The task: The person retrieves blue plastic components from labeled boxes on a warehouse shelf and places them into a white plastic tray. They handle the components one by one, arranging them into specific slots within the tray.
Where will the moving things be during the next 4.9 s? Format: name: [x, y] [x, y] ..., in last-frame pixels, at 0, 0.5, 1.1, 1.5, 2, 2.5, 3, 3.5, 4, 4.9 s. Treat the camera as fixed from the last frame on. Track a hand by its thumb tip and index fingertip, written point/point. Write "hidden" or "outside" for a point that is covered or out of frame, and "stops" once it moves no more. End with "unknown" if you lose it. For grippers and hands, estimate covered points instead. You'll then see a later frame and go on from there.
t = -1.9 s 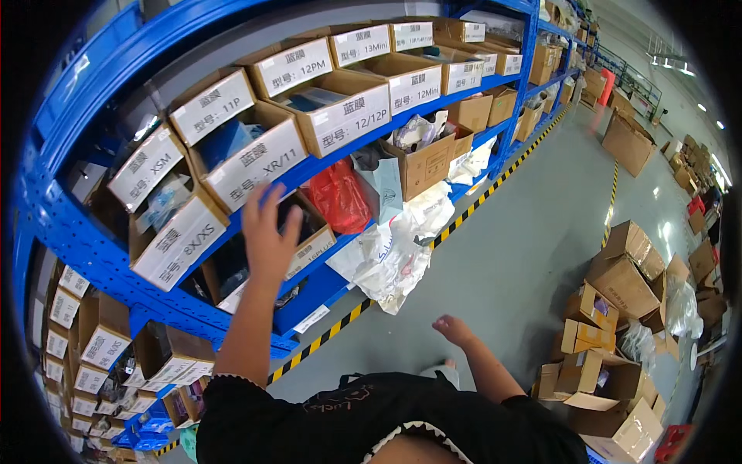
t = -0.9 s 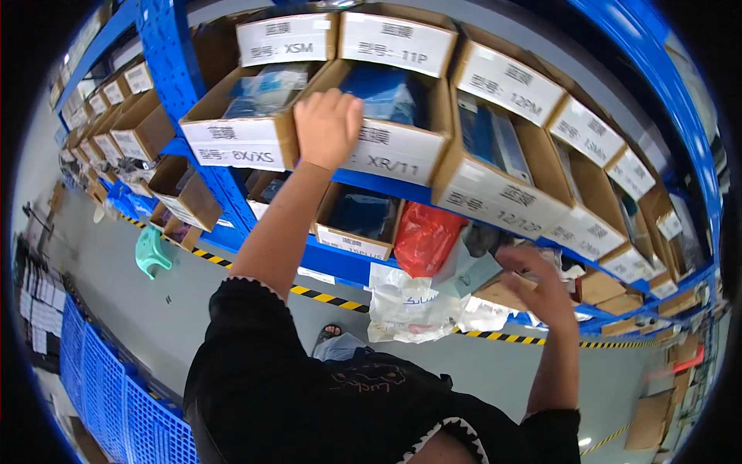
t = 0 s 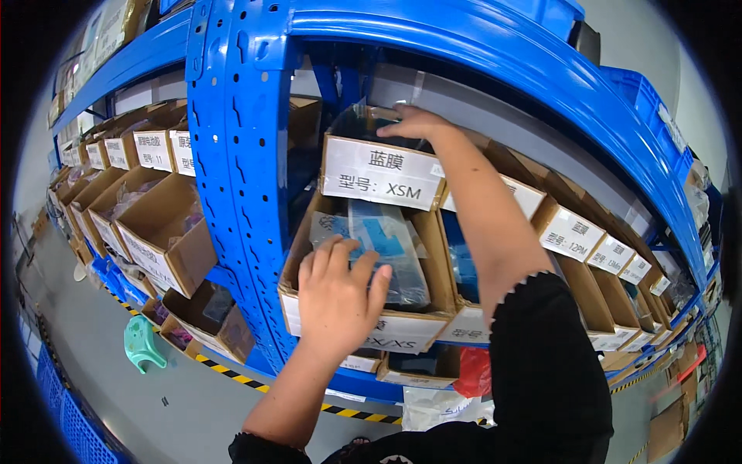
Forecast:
clear plastic backing sheet: hidden hidden hidden hidden [444, 129] [490, 340] [409, 284] [404, 136] [379, 135] [299, 137]
left hand: [380, 269]/[369, 256] [388, 275]/[372, 259] [388, 277]/[372, 263] [391, 278]/[375, 263] [384, 280]/[369, 264] [484, 318]/[488, 284] [407, 271]/[416, 229] [364, 313]/[376, 281] [361, 308]/[369, 274] [330, 206]/[319, 173]
right hand: [383, 129]/[394, 112] [379, 144]/[390, 132] [378, 154]/[388, 144] [374, 154]/[381, 146] [471, 147]/[480, 118] [489, 427]/[492, 401] [487, 293]/[479, 258] [436, 71]/[434, 71] [390, 151]/[395, 150] [317, 154]/[298, 178]

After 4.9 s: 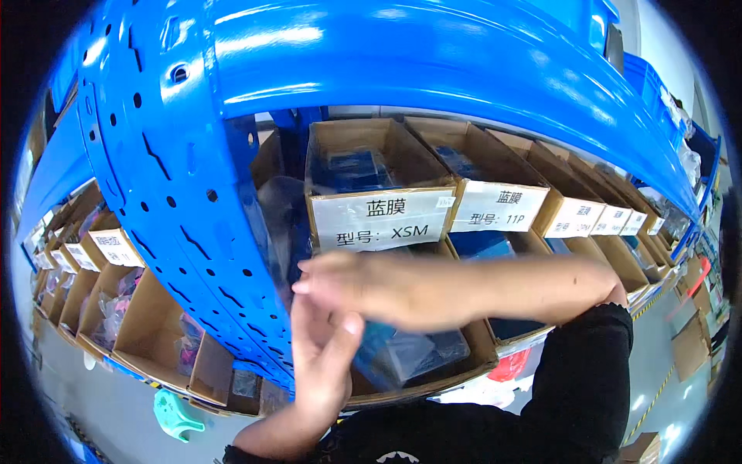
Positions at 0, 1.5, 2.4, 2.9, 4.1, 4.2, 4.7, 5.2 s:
clear plastic backing sheet: [284, 238] [332, 341] [346, 344] [349, 342] [342, 333] [340, 336] [411, 378] [440, 374]
L-shaped blue film: hidden hidden [375, 157] [363, 202] [425, 159] [454, 181] [496, 347] [586, 414]
left hand: [356, 320]/[318, 262] [259, 331]/[311, 296] [279, 328]/[322, 296] [294, 330]/[327, 300] [324, 299]/[350, 285] [321, 301]/[344, 286] [417, 373]/[431, 366] [416, 370]/[429, 359]
right hand: [327, 281]/[302, 288] [387, 89]/[394, 83] [395, 129]/[392, 125] [376, 141]/[381, 125] [431, 150]/[435, 141] [461, 172]/[460, 167] [480, 344]/[484, 322] [602, 390]/[609, 387]

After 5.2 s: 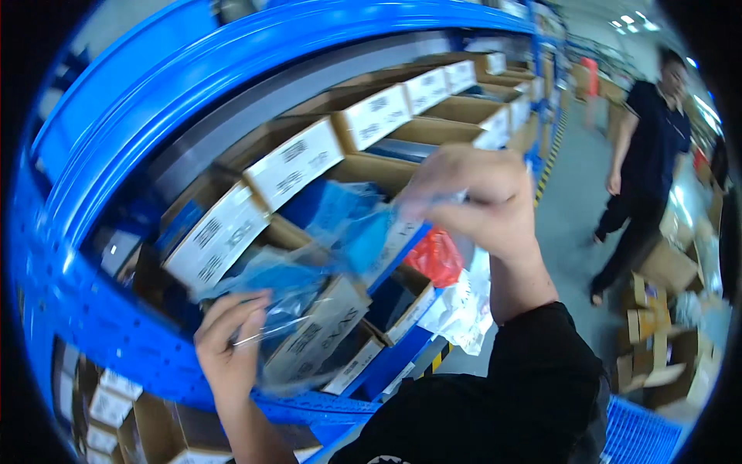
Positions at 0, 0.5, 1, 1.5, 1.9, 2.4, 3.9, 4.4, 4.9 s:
clear plastic backing sheet: [284, 307] [414, 295] [529, 363] [420, 361] [413, 324] [236, 186] outside [632, 421] outside
L-shaped blue film: [369, 238] [617, 180] [561, 243] [467, 226] [640, 163] [481, 138] [362, 340] hidden hidden
L-shaped blue film: hidden [406, 249] [541, 333] [454, 325] [679, 193] [537, 115] [378, 243] outside outside
L-shaped blue film: hidden [438, 302] [534, 366] [424, 383] [388, 314] [195, 173] hidden [641, 413] hidden
left hand: [261, 315]/[261, 301] [372, 323]/[395, 302] [480, 371]/[509, 355] [409, 360]/[421, 347] [352, 349]/[363, 335] [212, 194]/[215, 193] outside [642, 413]/[641, 421] [621, 454]/[611, 457]
right hand: [416, 204]/[417, 195] [602, 212]/[607, 198] [552, 348]/[555, 242] [487, 315]/[480, 243] [642, 208]/[664, 194] [515, 150]/[527, 136] [365, 268]/[327, 271] unknown

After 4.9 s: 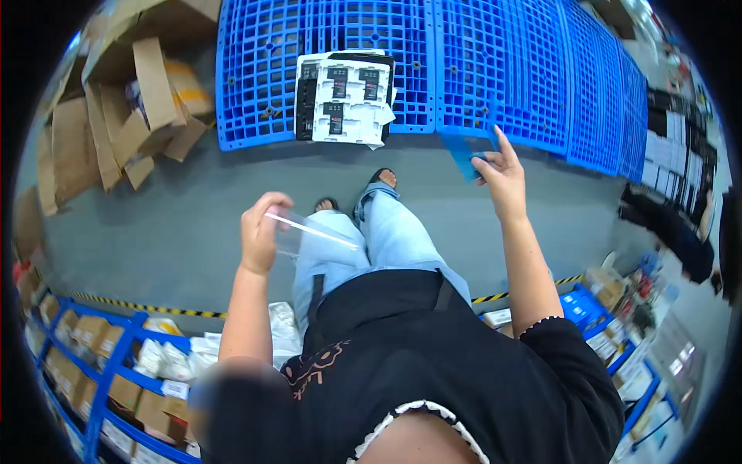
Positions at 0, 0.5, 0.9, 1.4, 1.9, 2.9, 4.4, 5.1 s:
clear plastic backing sheet: [313, 235] [380, 168] [365, 139] [332, 138] [348, 152] [363, 145] [364, 139] [367, 139]
L-shaped blue film: [493, 116] [412, 42] [360, 41] [406, 60] [368, 42] [347, 54] stops
L-shaped blue film: [464, 154] [390, 73] [353, 62] [383, 78] [366, 74] stops
L-shaped blue film: hidden hidden hidden hidden [319, 134] [330, 133] [330, 129] [346, 146]
left hand: [274, 204]/[289, 207] [364, 158]/[359, 163] [350, 139]/[358, 154] [314, 120]/[310, 129] [364, 127]/[359, 122] [371, 122]/[364, 101] [371, 110]/[358, 91] [369, 104]/[356, 84]
right hand: [476, 160]/[495, 129] [397, 75]/[411, 52] [362, 62]/[364, 39] [390, 83]/[401, 65] [376, 72]/[373, 47] [368, 73]/[358, 55] stops

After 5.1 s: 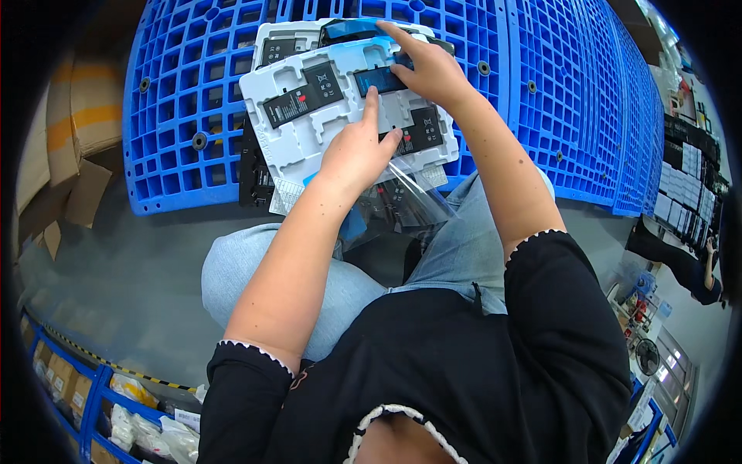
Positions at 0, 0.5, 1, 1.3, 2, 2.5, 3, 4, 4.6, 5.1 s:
clear plastic backing sheet: [388, 206] [391, 205] [377, 223] [347, 233] [345, 232] [342, 230] [344, 231] [344, 235] [384, 189] [362, 123]
L-shaped blue film: [354, 28] [446, 56] [426, 125] [403, 138] [403, 139] [402, 139] [402, 140] [408, 132] hidden hidden
L-shaped blue film: [383, 77] [397, 75] stops
L-shaped blue film: [345, 220] [343, 217] [310, 214] [316, 219] [317, 215] [312, 210] [313, 211] [311, 210] [338, 205] [357, 160]
left hand: [395, 133]/[368, 88] [390, 132]/[367, 88] [418, 205]/[392, 195] [417, 213]/[390, 209] [413, 205]/[393, 168] [410, 195]/[382, 150] [411, 202]/[387, 154] [407, 202]/[385, 155] [373, 120]/[365, 82] [339, 79]/[320, 71]
right hand: [395, 67]/[381, 22] [458, 62]/[466, 53] [445, 121]/[445, 119] [412, 134]/[418, 124] [412, 134]/[416, 122] [410, 134]/[415, 123] [410, 135]/[414, 122] [441, 126]/[451, 126] [405, 148]/[383, 119] [376, 166]/[373, 124]

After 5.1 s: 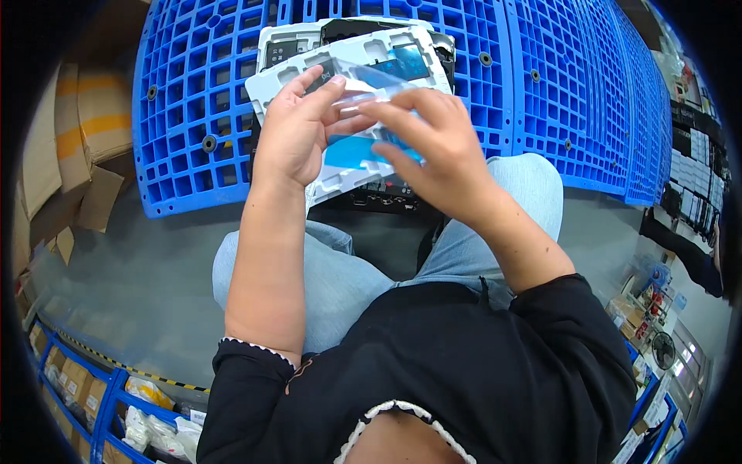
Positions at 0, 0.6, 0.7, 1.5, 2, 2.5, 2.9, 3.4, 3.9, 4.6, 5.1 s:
clear plastic backing sheet: [365, 116] [408, 115] [413, 119] [401, 148] [399, 131] [351, 92] [171, 46] [191, 156] hidden hidden hidden
L-shaped blue film: [362, 152] [417, 93] [430, 83] [424, 126] [444, 122] [394, 54] [431, 64] [351, 83] [311, 93] stops
left hand: [339, 75]/[322, 70] [389, 100]/[338, 44] [401, 123]/[374, 81] [394, 128]/[382, 139] [354, 107]/[343, 108] [377, 126]/[358, 55] [159, 83]/[150, 76] [182, 179]/[192, 153] [200, 191]/[194, 155] [278, 122]/[262, 112] [280, 117]/[260, 114]
right hand: [381, 157]/[374, 116] [427, 101]/[427, 81] [441, 89]/[437, 81] [438, 112]/[432, 76] [459, 114]/[454, 98] [453, 49]/[439, 43] [467, 63]/[465, 60] [384, 75]/[387, 67] [327, 79]/[334, 67] [327, 84]/[334, 79] [326, 86]/[334, 79]

